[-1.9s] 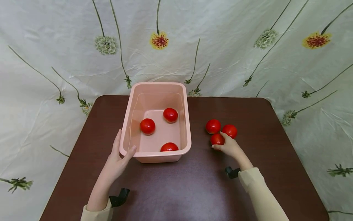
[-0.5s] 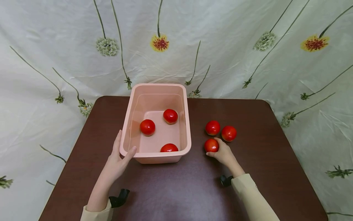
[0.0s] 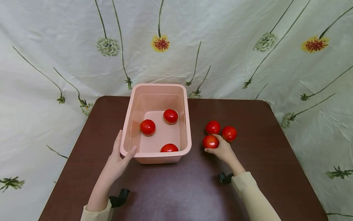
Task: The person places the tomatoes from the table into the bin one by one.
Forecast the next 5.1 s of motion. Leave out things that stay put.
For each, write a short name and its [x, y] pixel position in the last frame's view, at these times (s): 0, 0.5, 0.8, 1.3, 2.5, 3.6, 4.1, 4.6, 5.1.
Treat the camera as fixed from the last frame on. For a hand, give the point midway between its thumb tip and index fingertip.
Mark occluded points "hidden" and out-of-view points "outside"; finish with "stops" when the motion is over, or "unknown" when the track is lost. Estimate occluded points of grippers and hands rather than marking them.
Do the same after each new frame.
red and yellow tomato: [211, 142] [209, 137] [208, 132] [207, 126] [183, 115] [170, 128] [173, 127] stops
right hand: [203, 141] [201, 135] [200, 130] [200, 124] [175, 114] [164, 125] [162, 127] [161, 127] [168, 124]

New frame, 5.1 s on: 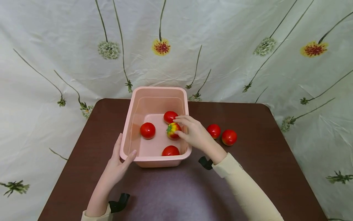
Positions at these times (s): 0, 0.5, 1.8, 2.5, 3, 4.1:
right hand: [168, 127] [183, 124] [220, 132] [222, 136] stops

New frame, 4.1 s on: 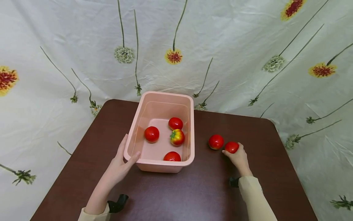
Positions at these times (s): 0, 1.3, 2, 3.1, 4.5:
red and yellow tomato: [232, 147] [224, 133] [209, 125] [180, 131] [175, 135]
right hand: [224, 147] [218, 130] [202, 123] [170, 130] [170, 132]

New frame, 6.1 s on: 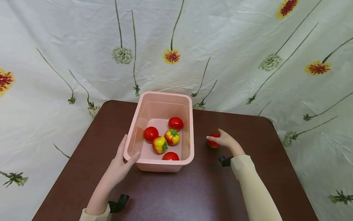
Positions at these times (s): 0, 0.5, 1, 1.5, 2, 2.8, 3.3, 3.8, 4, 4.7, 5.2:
red and yellow tomato: [214, 141] [214, 140] [214, 139] [214, 139] [213, 139] [212, 133] [210, 124] [205, 119] [199, 119] [184, 126] [176, 132]
right hand: [206, 133] [208, 137] [208, 139] [208, 140] [207, 140] [206, 133] [203, 124] [197, 119] [191, 118] [175, 125] [168, 132]

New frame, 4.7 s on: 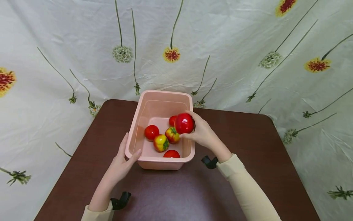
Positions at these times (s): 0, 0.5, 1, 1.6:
red and yellow tomato: [184, 124] [177, 130] [175, 143] [176, 144]
right hand: [175, 123] [169, 130] [168, 133] [170, 128]

